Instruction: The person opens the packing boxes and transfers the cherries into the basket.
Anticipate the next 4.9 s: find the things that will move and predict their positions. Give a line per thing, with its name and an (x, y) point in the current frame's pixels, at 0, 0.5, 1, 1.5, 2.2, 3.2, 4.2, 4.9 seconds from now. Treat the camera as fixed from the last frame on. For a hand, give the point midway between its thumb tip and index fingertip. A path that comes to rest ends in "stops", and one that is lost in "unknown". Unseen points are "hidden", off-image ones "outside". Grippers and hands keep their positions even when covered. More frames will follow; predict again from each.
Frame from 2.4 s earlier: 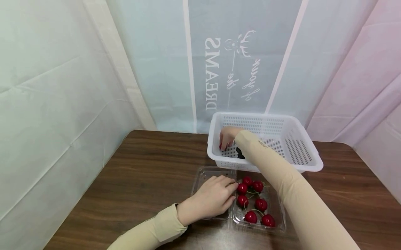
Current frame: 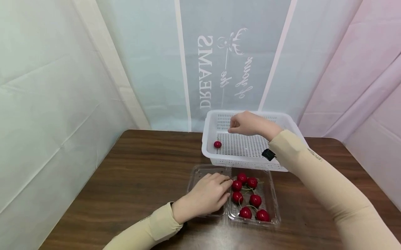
red cherry: (255, 201) (255, 201) (255, 201) (255, 201) (255, 201) (255, 201) (255, 195) (250, 192)
right hand: (234, 133) (239, 138) (244, 145) (250, 152) (257, 168) (258, 192) (255, 198) (251, 196)

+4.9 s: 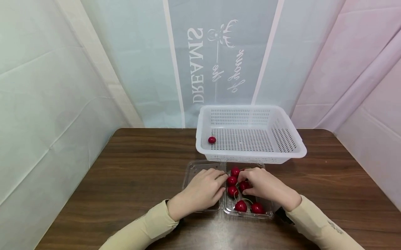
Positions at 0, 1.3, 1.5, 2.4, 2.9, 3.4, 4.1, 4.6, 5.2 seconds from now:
red cherry: (245, 186) (245, 181) (246, 180) (250, 171) (251, 164) (248, 156) (242, 143) (239, 138) (233, 133)
right hand: (245, 190) (244, 183) (245, 182) (250, 174) (251, 166) (249, 158) (243, 146) (239, 141) (234, 135)

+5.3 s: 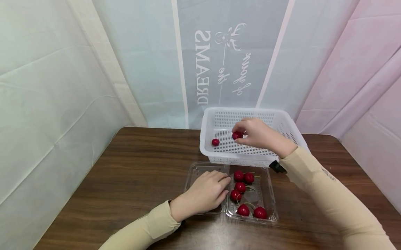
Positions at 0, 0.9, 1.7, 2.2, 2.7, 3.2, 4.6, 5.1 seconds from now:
red cherry: (237, 135) (232, 129) (228, 125) (226, 126) (225, 128) (224, 131) (222, 140) (222, 141)
right hand: (238, 138) (233, 131) (230, 127) (228, 129) (227, 131) (227, 135) (225, 143) (225, 144)

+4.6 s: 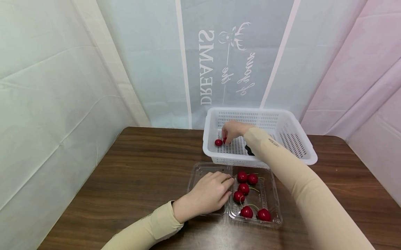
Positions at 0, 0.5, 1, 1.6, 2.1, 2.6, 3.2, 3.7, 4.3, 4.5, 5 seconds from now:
right hand: (229, 143) (229, 144) (229, 144) (228, 144) (226, 143) (226, 136) (232, 133) (237, 134) (245, 135) (248, 137) (254, 146)

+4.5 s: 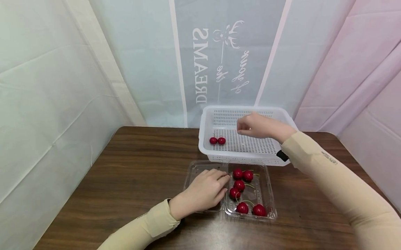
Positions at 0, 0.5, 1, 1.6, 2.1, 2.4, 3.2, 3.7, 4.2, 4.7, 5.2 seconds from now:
red cherry: (259, 210) (259, 210) (259, 210) (259, 210) (259, 210) (259, 210) (259, 210) (258, 210) (256, 207) (253, 203) (249, 199)
right hand: (242, 135) (248, 143) (249, 152) (249, 166) (250, 176) (253, 182) (258, 199) (261, 209) (260, 210) (257, 208) (252, 205)

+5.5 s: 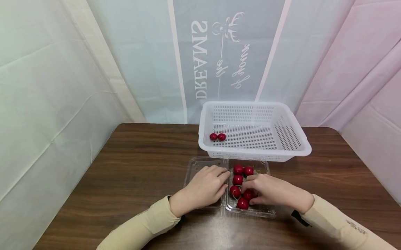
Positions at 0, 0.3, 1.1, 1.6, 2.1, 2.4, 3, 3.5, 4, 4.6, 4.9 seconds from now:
red cherry: (249, 195) (249, 195) (249, 193) (251, 189) (254, 185) (254, 180) (256, 174) (254, 168) (250, 160) (250, 148) (247, 143)
right hand: (251, 202) (252, 202) (251, 198) (253, 193) (255, 190) (255, 185) (255, 179) (256, 173) (252, 163) (251, 152) (249, 147)

